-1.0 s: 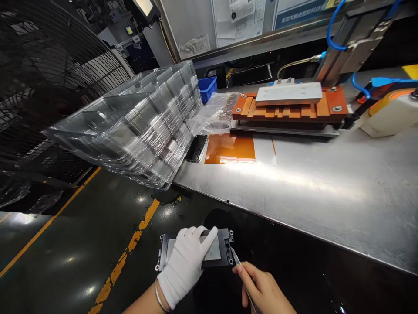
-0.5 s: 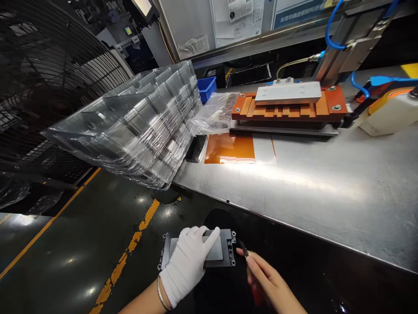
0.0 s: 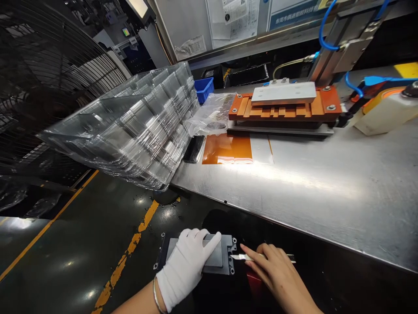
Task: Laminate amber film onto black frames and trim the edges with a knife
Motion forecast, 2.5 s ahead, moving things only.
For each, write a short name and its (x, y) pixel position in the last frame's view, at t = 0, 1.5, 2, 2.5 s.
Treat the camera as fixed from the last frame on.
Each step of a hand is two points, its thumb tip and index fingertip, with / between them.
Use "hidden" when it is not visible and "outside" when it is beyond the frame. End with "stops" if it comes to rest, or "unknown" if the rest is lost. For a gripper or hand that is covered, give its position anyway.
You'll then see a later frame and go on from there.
black plastic frame with window: (195, 255) (199, 251) (194, 244) (202, 255)
slim metal trimming knife: (263, 257) (246, 274) (244, 272) (242, 269)
left hand: (194, 259)/(219, 233) (196, 256)/(220, 230) (171, 248)/(195, 230) (196, 259)/(205, 274)
right hand: (248, 263)/(241, 244) (241, 264)/(236, 280) unknown

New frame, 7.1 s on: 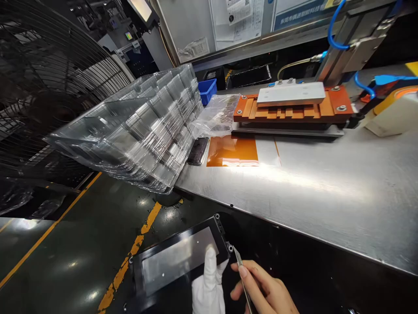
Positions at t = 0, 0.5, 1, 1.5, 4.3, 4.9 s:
black plastic frame with window: (178, 263) (181, 258) (184, 252) (187, 246) hidden (203, 243)
slim metal trimming knife: hidden (250, 276) (279, 260) (279, 256) (292, 255) (294, 257)

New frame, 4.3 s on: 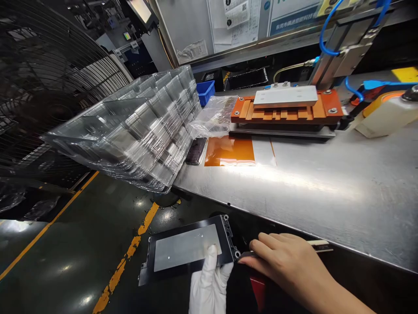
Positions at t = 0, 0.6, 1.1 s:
right hand: (245, 256)/(260, 258) (244, 272)/(261, 263) (245, 275)/(264, 269)

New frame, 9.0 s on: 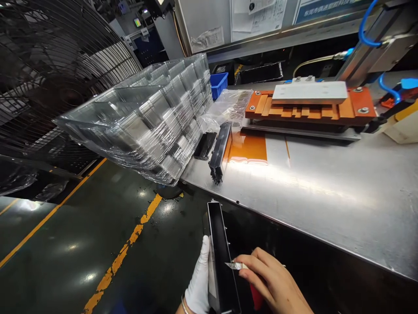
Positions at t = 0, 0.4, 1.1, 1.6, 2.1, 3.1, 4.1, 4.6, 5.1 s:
black plastic frame with window: (222, 260) (222, 265) (224, 271) (218, 272) (212, 272) (214, 263) (183, 236) (178, 235) (182, 234)
slim metal trimming knife: (253, 267) (255, 256) (255, 246) (252, 250) (254, 259) (247, 298) (234, 272) hidden hidden
left hand: (208, 237)/(223, 249) (214, 246)/(224, 266) (214, 259)/(225, 269) unknown
right hand: (242, 272)/(234, 266) (243, 253)/(238, 249) (245, 244)/(240, 240) (240, 247)/(237, 246) (250, 249)/(245, 258) (232, 294)/(238, 313) (227, 268)/(224, 251) unknown

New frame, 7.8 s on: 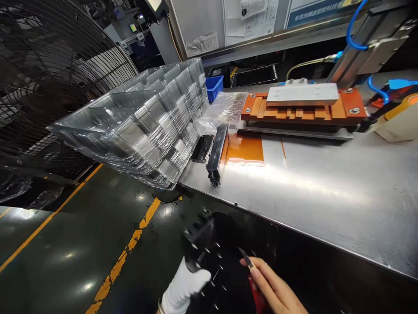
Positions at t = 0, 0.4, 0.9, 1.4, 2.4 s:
black plastic frame with window: (208, 257) (233, 281) (233, 278) (234, 275) (226, 265)
left hand: (203, 269)/(210, 237) (223, 292)/(218, 252) (223, 288)/(220, 250) (226, 293)/(220, 247) (218, 274)/(213, 243)

